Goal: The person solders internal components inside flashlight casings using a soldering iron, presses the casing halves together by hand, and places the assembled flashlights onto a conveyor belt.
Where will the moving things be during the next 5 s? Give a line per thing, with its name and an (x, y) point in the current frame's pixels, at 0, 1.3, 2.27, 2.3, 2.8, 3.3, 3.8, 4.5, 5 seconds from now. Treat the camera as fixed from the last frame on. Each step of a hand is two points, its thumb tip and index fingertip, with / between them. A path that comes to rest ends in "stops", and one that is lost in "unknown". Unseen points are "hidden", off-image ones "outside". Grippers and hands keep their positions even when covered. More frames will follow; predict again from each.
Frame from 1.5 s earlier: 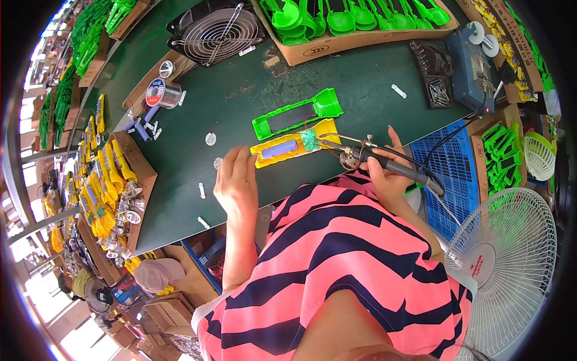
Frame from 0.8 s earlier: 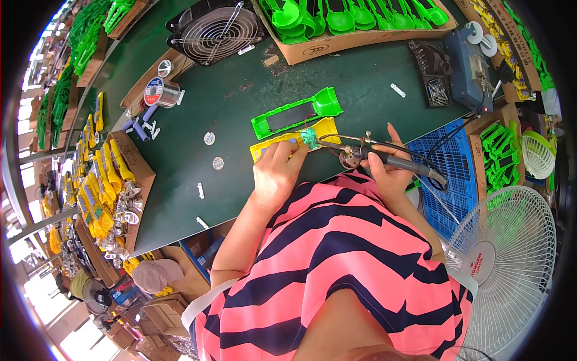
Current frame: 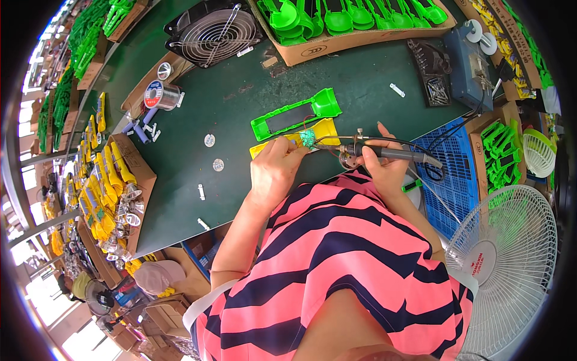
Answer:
soldering iron: (379, 152) (458, 64) (450, 23) (447, 21) (451, 15) (380, 107) (375, 136) (360, 152) (351, 129)
green flashlight casing half: (295, 114) (295, 120) (190, 4) stops
yellow flashlight casing half with circuit board: (294, 142) (307, 132) (194, 6) (194, 6) (194, 6) (194, 6) hidden hidden hidden
green flashlight casing half: hidden outside outside outside outside (333, 103) (334, 111) (307, 138) (304, 140)
yellow flashlight casing half with circuit board: hidden hidden hidden hidden (72, 171) (265, 161) (287, 162) stops
left hand: (301, 157)/(306, 150) (278, 155)/(265, 148) (87, 147)/(88, 150) (89, 165)/(88, 167) (88, 188)/(73, 170) (238, 158)/(224, 146) (318, 148)/(322, 134) (274, 140)/(275, 138) (279, 141)/(281, 142)
right hand: (361, 153)/(367, 143) (445, 54)/(448, 44) (438, 18)/outside (437, 17)/outside (445, 7)/outside (374, 109)/(365, 89) (369, 138)/(371, 123) (341, 158)/(345, 141) (338, 132)/(339, 127)

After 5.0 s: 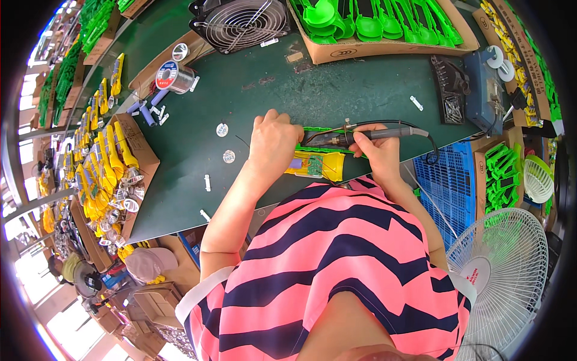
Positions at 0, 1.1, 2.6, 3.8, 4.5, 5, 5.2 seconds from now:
soldering iron: (368, 135) (383, 147) (382, 122) (348, 135) (383, 170) (383, 171) (388, 167)
green flashlight casing half: (320, 140) (332, 140) (303, 137) (304, 121) stops
yellow flashlight casing half with circuit board: (302, 165) (302, 165) (302, 165) (307, 150) stops
left hand: (294, 138)/(296, 139) (297, 142)/(297, 141) (310, 138)/(311, 140) (310, 153)/(308, 151) (314, 157)/(312, 154) stops
right hand: (355, 136)/(356, 131) (367, 160)/(380, 135) (363, 131)/(363, 124) (341, 164)/(346, 123) (372, 171)/(379, 161) (370, 171)/(376, 162) (379, 168)/(385, 159)

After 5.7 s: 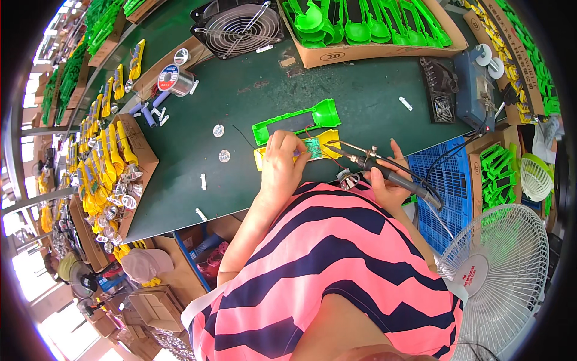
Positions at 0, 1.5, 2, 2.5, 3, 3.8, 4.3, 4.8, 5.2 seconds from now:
soldering iron: (382, 171) (379, 170) (383, 169) (406, 160) (446, 119) (454, 35) (461, 45) (410, 106) (405, 129)
green flashlight casing half: (296, 121) (296, 121) (296, 121) (296, 122) (295, 137) (196, 6) outside stops
yellow flashlight casing half with circuit board: (298, 150) (297, 149) (298, 150) (300, 149) (304, 147) (207, 5) outside stops
green flashlight casing half: hidden hidden hidden hidden (436, 22) (421, 3) (427, 13) (369, 95) (357, 110)
yellow flashlight casing half with circuit board: hidden hidden hidden hidden hidden hidden hidden (71, 151) (74, 189)
left hand: (305, 156)/(300, 150) (304, 166)/(310, 157) (305, 166)/(310, 156) (261, 134)/(265, 119) (280, 167)/(263, 155) (207, 24)/(187, 22) (85, 109)/(83, 113) (87, 172)/(73, 167) (66, 177)/(49, 165)
right hand: (371, 169)/(375, 163) (364, 168)/(368, 162) (369, 166)/(373, 159) (397, 160)/(403, 149) (442, 123)/(446, 111) (442, 36)/(449, 19) (450, 33)/(448, 17) (404, 113)/(402, 97) (400, 134)/(393, 115)

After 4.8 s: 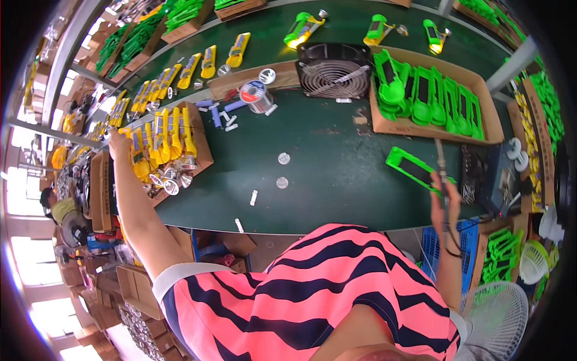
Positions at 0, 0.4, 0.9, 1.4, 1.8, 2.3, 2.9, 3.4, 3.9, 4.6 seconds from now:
soldering iron: (444, 185) (435, 204) (430, 205) (423, 205) (426, 207) (401, 215) (396, 192) (405, 196) (412, 209) (399, 199)
green flashlight casing half: (417, 171) (405, 180) (404, 177) (408, 178) (409, 176) (368, 190) (360, 189) (363, 191) (368, 192) (362, 188)
yellow flashlight casing half with circuit board: (117, 112) (117, 154) (350, 189) (360, 197) (352, 202) stops
left hand: (127, 140)/(114, 128) (117, 137)/(101, 117) (334, 179)/(318, 170) (343, 200)/(347, 192) (365, 205)/(370, 201) (335, 182)/(337, 181) (337, 185)/(338, 186) (336, 185)/(336, 186) (331, 185)/(333, 184) (361, 198)/(364, 196)
right hand: (437, 190)/(440, 176) (429, 207)/(428, 190) (425, 205)/(423, 189) (419, 207)/(422, 195) (420, 204)/(426, 195) (390, 215)/(394, 203) (387, 190)/(388, 186) (398, 198)/(399, 192) (392, 218)/(400, 197) (387, 210)/(393, 188)

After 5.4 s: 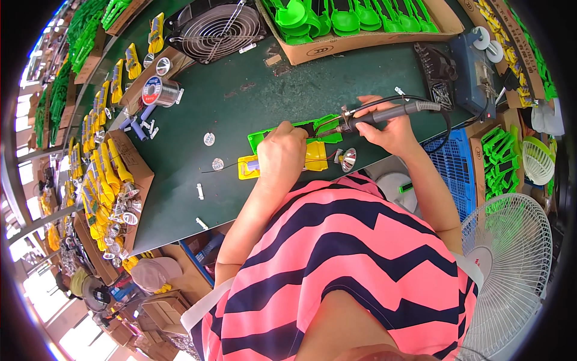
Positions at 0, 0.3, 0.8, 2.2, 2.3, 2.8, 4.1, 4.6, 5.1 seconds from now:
soldering iron: (371, 117) (374, 120) (382, 123) (327, 143) (328, 141) (336, 131) (381, 156) (378, 162) (378, 161)
yellow flashlight casing half with circuit board: (282, 162) (282, 162) (282, 162) (285, 162) (285, 159) (289, 151) stops
right hand: (357, 129)/(358, 118) (357, 131)/(358, 120) (366, 133)/(366, 121) (321, 175)/(323, 131) (322, 172)/(324, 130) (330, 152)/(329, 119) (364, 158)/(370, 145) (363, 161)/(368, 151) (362, 161)/(366, 152)

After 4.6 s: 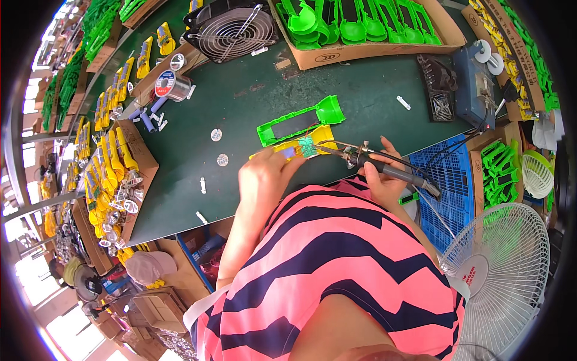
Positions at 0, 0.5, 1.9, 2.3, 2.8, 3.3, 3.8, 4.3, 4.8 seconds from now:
soldering iron: (379, 166) (378, 165) (383, 157) (412, 143) (452, 101) (446, 35) (430, 34) (459, 34) (371, 122)
green flashlight casing half: (300, 120) (300, 120) (300, 120) (297, 118) (293, 136) (148, 5) outside stops
yellow flashlight casing half with circuit board: (294, 148) (293, 149) (292, 150) (294, 148) (304, 148) outside outside stops
green flashlight casing half: hidden hidden hidden (425, 21) (425, 21) (425, 21) (412, 19) (432, 7) (340, 100)
yellow flashlight casing half with circuit board: (166, 39) (166, 39) (166, 39) (166, 39) (166, 39) (166, 39) (166, 39) outside (252, 147)
left hand: (293, 165)/(282, 166) (294, 167)/(299, 156) (298, 167)/(305, 155) (255, 128)/(257, 113) (281, 170)/(269, 164) (167, 42)/(145, 41) (203, 5)/(189, 17) (182, 18)/(175, 16) (215, 138)/(213, 138)
right hand: (364, 165)/(369, 155) (363, 164)/(367, 156) (372, 156)/(377, 147) (406, 145)/(412, 135) (444, 102)/(449, 93) (441, 38)/(444, 21) (431, 49)/(427, 17) (446, 40)/(452, 17) (370, 132)/(368, 109)

